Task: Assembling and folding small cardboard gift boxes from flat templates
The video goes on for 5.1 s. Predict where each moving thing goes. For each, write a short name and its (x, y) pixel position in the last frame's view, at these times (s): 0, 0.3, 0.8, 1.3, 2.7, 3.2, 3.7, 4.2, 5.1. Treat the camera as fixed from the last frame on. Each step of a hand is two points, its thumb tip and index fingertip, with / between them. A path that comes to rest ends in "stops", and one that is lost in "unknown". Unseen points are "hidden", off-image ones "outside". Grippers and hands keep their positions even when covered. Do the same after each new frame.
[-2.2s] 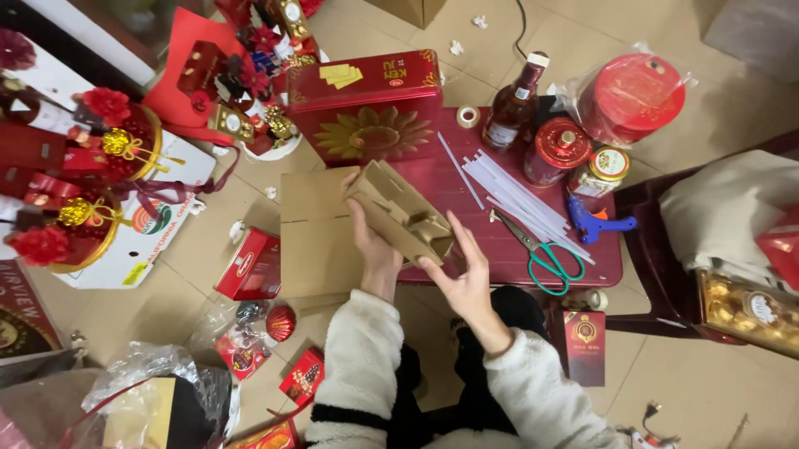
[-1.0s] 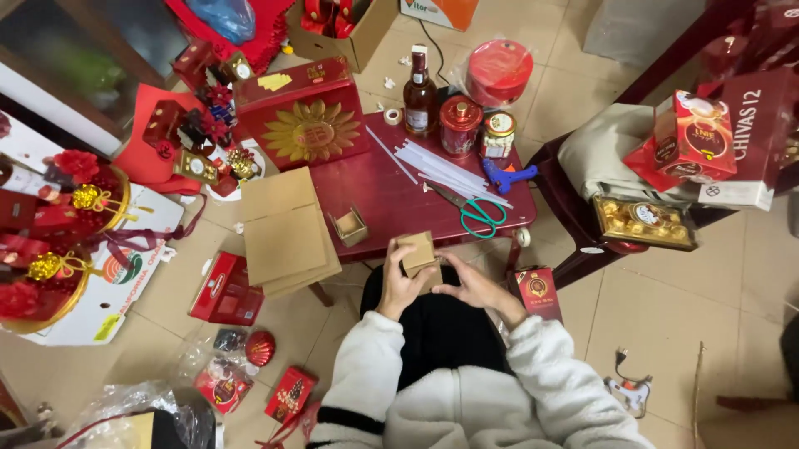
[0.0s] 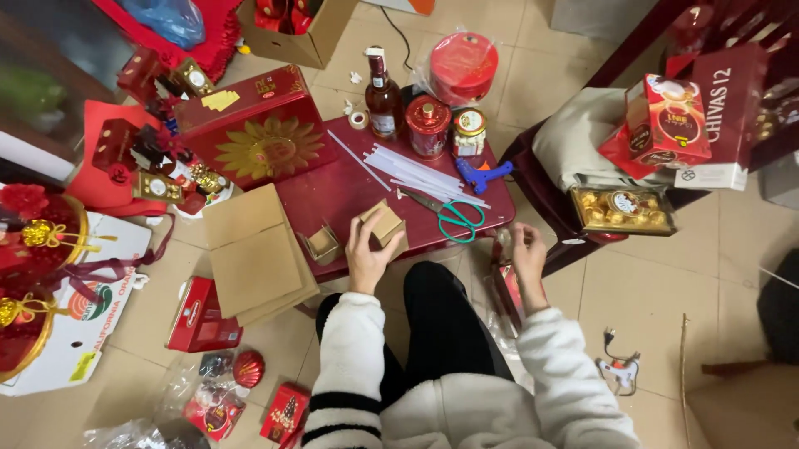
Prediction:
long narrow cardboard box: (385, 224) (384, 223) (382, 218) (386, 213) (387, 215) (380, 216) (382, 208) (365, 218) (404, 251)
small roll of clear tape: (506, 237) (499, 236) (503, 221) (404, 240) (406, 238) (415, 239) (434, 248) (422, 252) (409, 227)
left hand: (406, 233)/(384, 209) (405, 229)/(382, 207) (405, 227)/(382, 205) (405, 227)/(390, 201) (396, 235)/(394, 212) (365, 207)/(348, 185) (355, 201)/(338, 185) (328, 210)/(322, 204) (387, 245)/(386, 213)
right hand: (513, 225)/(515, 226) (498, 224)/(503, 230) (497, 214)/(493, 209) (393, 222)/(396, 225) (407, 233)/(411, 228) (416, 234)/(417, 225) (432, 243)/(434, 238) (420, 251)/(420, 241) (429, 254)/(416, 243)

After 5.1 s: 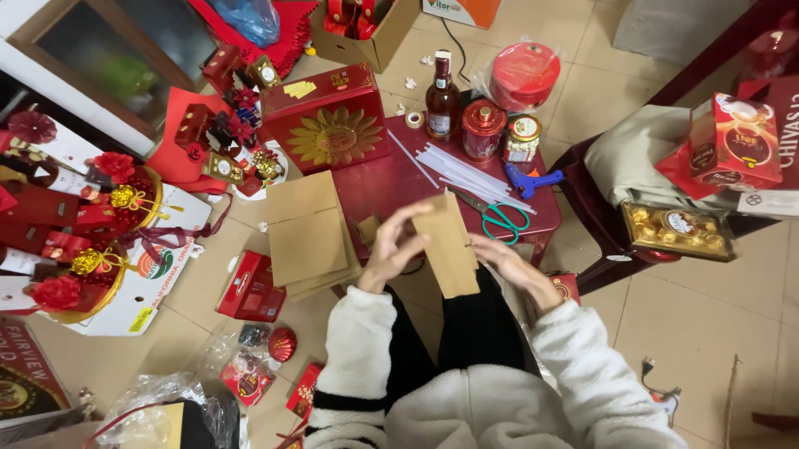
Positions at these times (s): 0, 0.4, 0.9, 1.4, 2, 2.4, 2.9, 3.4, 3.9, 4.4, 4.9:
long narrow cardboard box: (447, 244) (462, 243) (447, 224) (440, 227) (442, 226) (445, 223) (446, 221) (420, 208) stops
small roll of clear tape: (453, 221) (448, 210) (436, 195) (438, 199) (441, 198) (460, 228) (456, 246) (438, 248) stops
left hand: (432, 235)/(432, 206) (458, 265)/(467, 249) (450, 243)/(452, 222) (451, 233)/(434, 205) (453, 234)/(439, 209) (450, 233)/(437, 209) (451, 236)/(435, 209) (426, 213)/(416, 201) (424, 210)/(414, 207) (429, 214)/(402, 193) (429, 228)/(432, 225)
right hand: (471, 250)/(458, 240) (446, 197)/(443, 189) (432, 182)/(431, 180) (434, 187)/(431, 184) (440, 184)/(436, 182) (457, 217)/(452, 210) (455, 236)/(460, 238) (442, 252)/(446, 242) stops

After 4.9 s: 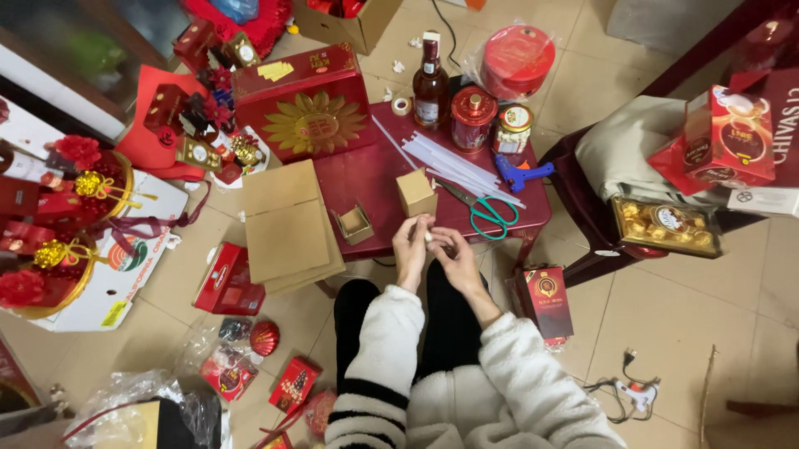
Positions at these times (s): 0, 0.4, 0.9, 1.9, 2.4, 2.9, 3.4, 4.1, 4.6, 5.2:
long narrow cardboard box: (417, 196) (417, 196) (417, 196) (417, 196) (417, 196) (417, 196) (415, 197) (411, 213) (411, 225) (410, 253)
small roll of clear tape: (428, 234) (424, 232) (409, 237) (407, 240) (457, 231) (472, 226) stops
green-handled scissors: (479, 210) (470, 210) (485, 229) (458, 222) (506, 220) (526, 230) stops
left hand: (424, 217)/(427, 213) (416, 218)/(426, 220) (408, 216)/(418, 223) (412, 223)/(420, 228) (458, 224)/(460, 219) (470, 216)/(459, 204) (422, 211)/(406, 164) (400, 233)/(371, 188) (417, 244)/(386, 196) (403, 246)/(384, 205)
right hand: (431, 244)/(436, 228) (490, 233)/(499, 216) (507, 245)/(504, 241) (467, 238)/(485, 231) (515, 237)/(523, 216) (482, 228)/(484, 217) (428, 214)/(433, 206) (455, 207)/(453, 184) (436, 206)/(439, 204) (449, 233)/(441, 232)

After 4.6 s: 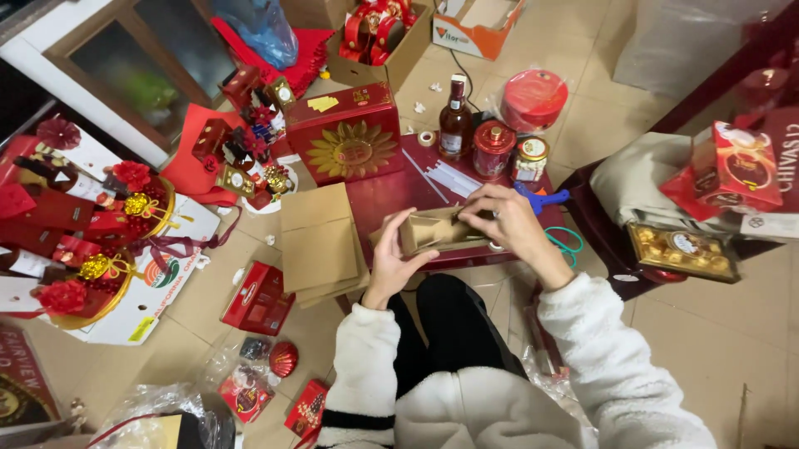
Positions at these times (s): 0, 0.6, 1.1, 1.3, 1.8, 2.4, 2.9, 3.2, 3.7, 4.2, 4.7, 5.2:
long narrow cardboard box: (444, 231) (449, 251) (431, 230) (430, 229) (450, 213) (429, 194) (448, 190) (473, 187) stops
small square cardboard box: (376, 237) (376, 237) (379, 244) (380, 246) (383, 253) (388, 233) (417, 212) (420, 202) (400, 211) (424, 207) (443, 161) (471, 163)
left hand: (444, 255)/(416, 209) (430, 256)/(411, 219) (409, 232)/(389, 206) (409, 230)/(389, 206) (400, 274)/(375, 241) (393, 249)/(389, 246) (424, 218)/(419, 214) (426, 217)/(421, 214) (399, 227)/(395, 224) (423, 218)/(419, 215) (453, 175)/(442, 160) (323, 257)/(289, 251)
right hand: (462, 219)/(465, 217) (474, 243)/(467, 243) (457, 236)/(460, 228) (452, 236)/(450, 197) (453, 233)/(476, 205) (438, 225)/(445, 205) (467, 215)/(480, 191) (468, 218)/(477, 200) (440, 202)/(440, 194) (500, 228)/(502, 222) (490, 233)/(492, 228) (393, 268)/(387, 259)

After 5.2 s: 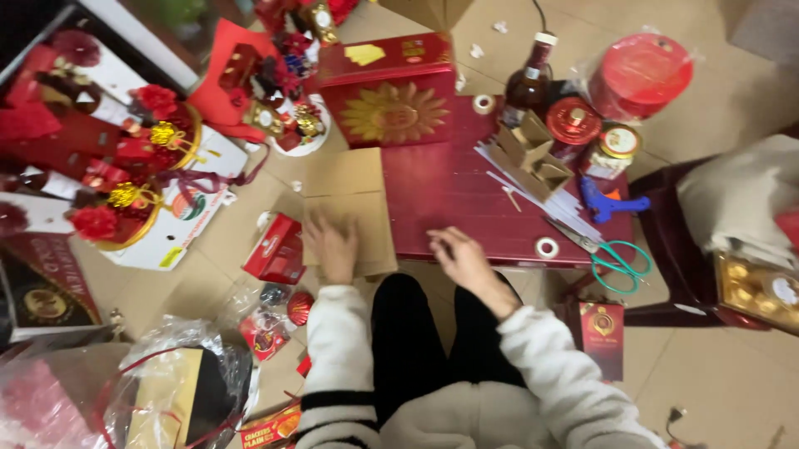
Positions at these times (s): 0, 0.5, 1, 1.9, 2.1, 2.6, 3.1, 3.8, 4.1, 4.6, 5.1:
large foldable cardboard box: (348, 210) (350, 212) (409, 221) (491, 309) (491, 321) (492, 350) (490, 379) (520, 391) (517, 448) (501, 437) (508, 432)
left hand: (359, 220)/(325, 208) (360, 236)/(332, 225) (408, 245)/(376, 225) (445, 279)/(445, 271) (449, 287)/(436, 265) (465, 306)/(455, 287) (458, 310)/(426, 272) (481, 329)/(451, 278) (477, 350)/(433, 276) (460, 335)/(451, 301) (463, 347)/(454, 307)
right hand: (435, 245)/(429, 234) (404, 241)/(410, 224) (467, 247)/(481, 217) (544, 278)/(529, 275) (544, 288)/(532, 275) (514, 300)/(505, 286) (551, 311)/(561, 286) (529, 308)/(536, 285) (538, 312)/(577, 248) (547, 324)/(546, 287) (548, 327)/(554, 279)

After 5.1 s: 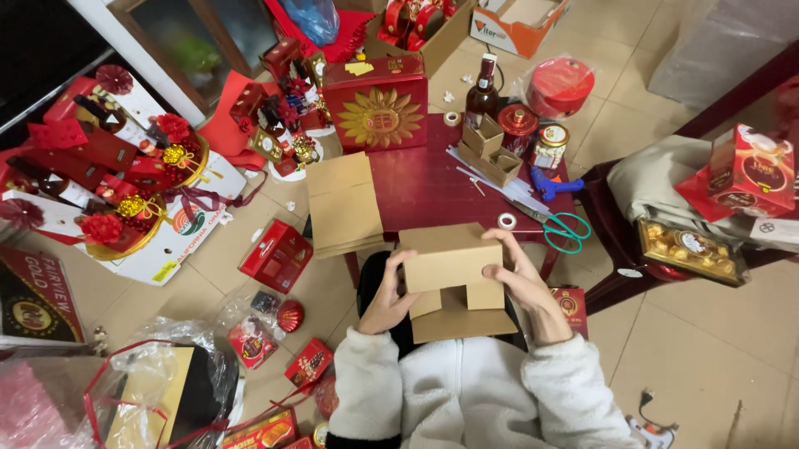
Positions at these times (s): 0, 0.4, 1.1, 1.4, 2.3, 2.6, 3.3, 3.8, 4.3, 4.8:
small roll of clear tape: (507, 221) (507, 221) (507, 221) (507, 221) (507, 221) (507, 221) (507, 221) (507, 221) (487, 225) (478, 209)
large foldable cardboard box: (453, 277) (444, 269) (462, 283) (444, 262) (457, 277) (457, 280) (454, 277) (438, 261) (417, 238) (418, 233)
left hand: (421, 291)/(412, 256) (442, 291)/(410, 244) (453, 293)/(436, 255) (450, 276)/(415, 246) (458, 274)/(432, 246) (450, 268)/(429, 248) (459, 292)/(434, 250) (442, 250)/(414, 223) (410, 226)/(385, 217) (408, 227)/(390, 217)
right hand: (486, 271)/(488, 235) (478, 296)/(481, 221) (466, 281)/(469, 235) (486, 294)/(477, 222) (461, 267)/(469, 251) (466, 264)/(472, 253) (449, 299)/(466, 251) (434, 259)/(446, 227) (486, 241)/(487, 240) (481, 229)/(485, 222)

